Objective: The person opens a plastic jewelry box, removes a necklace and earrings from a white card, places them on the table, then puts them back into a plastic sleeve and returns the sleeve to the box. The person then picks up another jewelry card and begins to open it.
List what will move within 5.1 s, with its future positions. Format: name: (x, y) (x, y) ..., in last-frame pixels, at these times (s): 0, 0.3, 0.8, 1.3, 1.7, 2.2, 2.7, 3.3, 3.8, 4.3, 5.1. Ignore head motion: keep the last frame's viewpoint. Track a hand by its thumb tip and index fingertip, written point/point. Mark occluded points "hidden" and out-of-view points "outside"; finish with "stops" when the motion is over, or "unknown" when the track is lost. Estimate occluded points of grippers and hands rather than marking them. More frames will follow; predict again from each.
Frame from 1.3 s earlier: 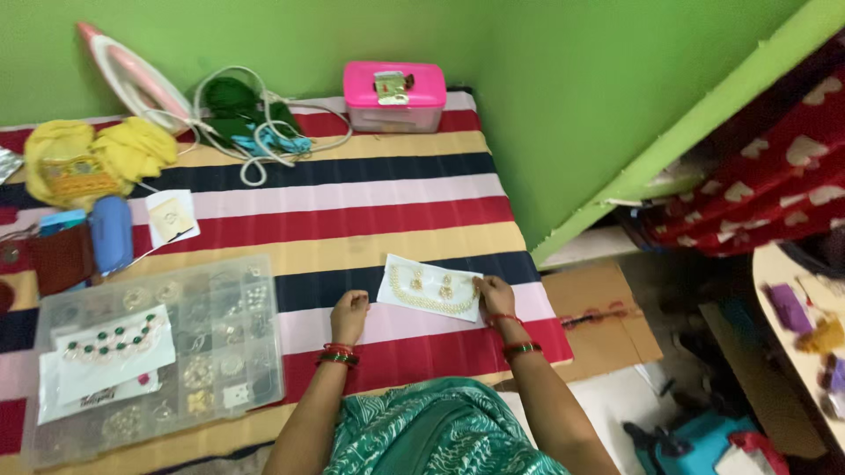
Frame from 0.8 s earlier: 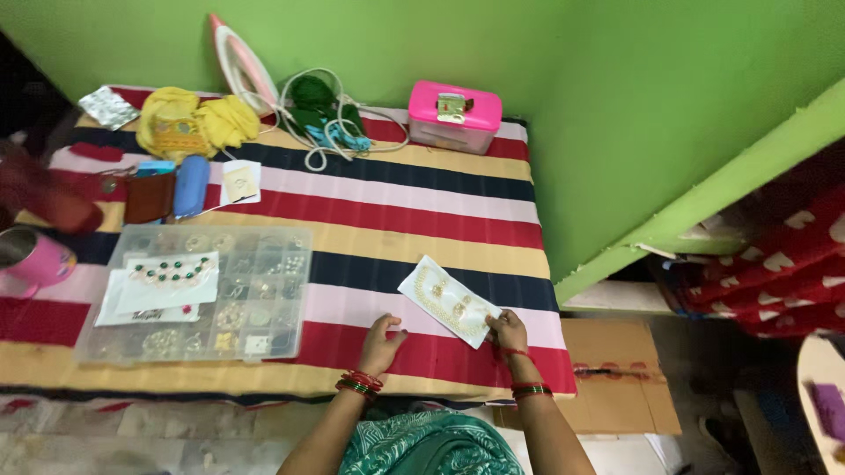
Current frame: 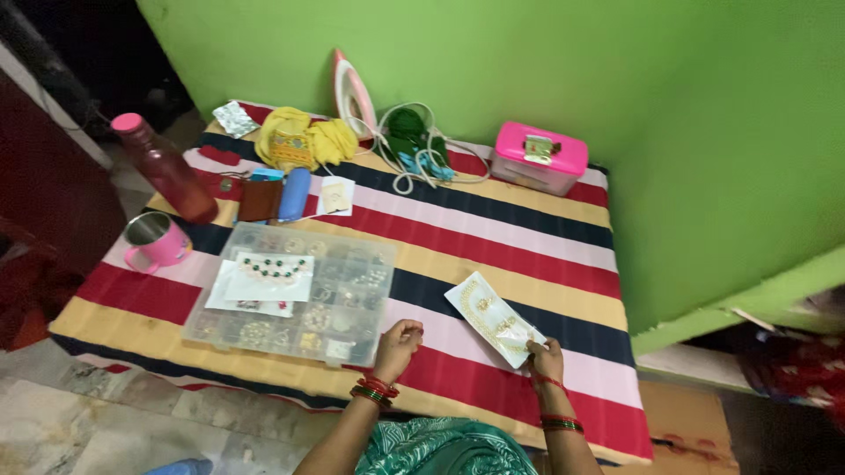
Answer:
gold necklace and earrings card in plastic sleeve: (494, 318) (450, 266) (394, 216) (368, 221) stops
green bead necklace card in plastic sleeve: (271, 277) (271, 277) (271, 277) (271, 277) (271, 277) (277, 279) (365, 262) (497, 273) (539, 316) (508, 276) (505, 272)
left hand: (419, 333)/(422, 329) (348, 293)/(351, 288) (308, 257)/(313, 253) (308, 251)/(312, 245) (224, 267)/(212, 258) (242, 290)/(231, 274) (338, 276)/(340, 264) (460, 288)/(462, 275) (503, 313)/(507, 305) (486, 281)/(491, 271) (484, 272)/(491, 268)
right hand: (528, 334)/(535, 332) (483, 285)/(489, 282) (429, 220)/(434, 218) (406, 214)/(418, 210) (331, 259)/(333, 255) (316, 284)/(324, 272) (409, 280)/(419, 262) (524, 313)/(530, 286) (551, 308)/(547, 293) (549, 274)/(525, 269) (531, 280)/(536, 284)

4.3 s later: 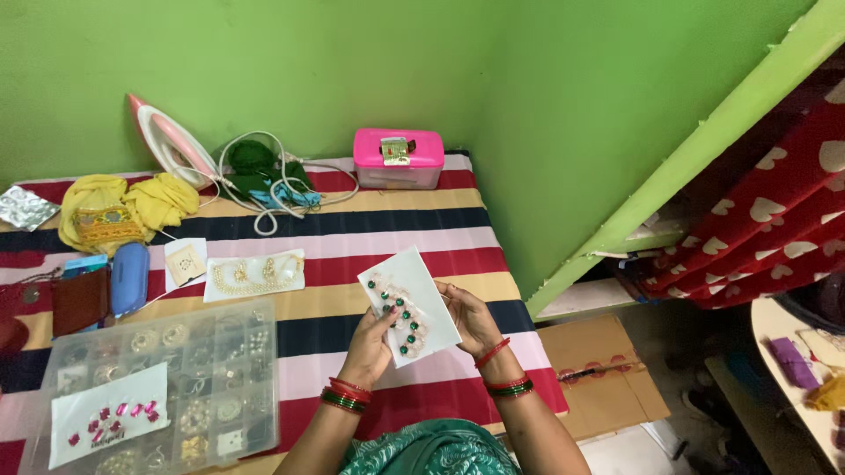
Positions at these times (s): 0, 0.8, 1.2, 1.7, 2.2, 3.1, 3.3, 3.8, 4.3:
left hand: (394, 312)/(398, 298) (391, 302)/(398, 294) (385, 303)/(396, 297) (394, 298)/(401, 296) (382, 300)/(381, 281) (386, 303)/(393, 291) (387, 305)/(393, 292) (385, 310)/(389, 296) (370, 294)/(378, 279)
right hand: (452, 287)/(428, 288) (439, 295)/(445, 297) (446, 303)/(449, 303) (414, 322)/(422, 298) (442, 308)/(442, 291) (447, 300)/(453, 279) (449, 299)/(455, 278) (448, 291)/(453, 286) (453, 292)/(453, 291)

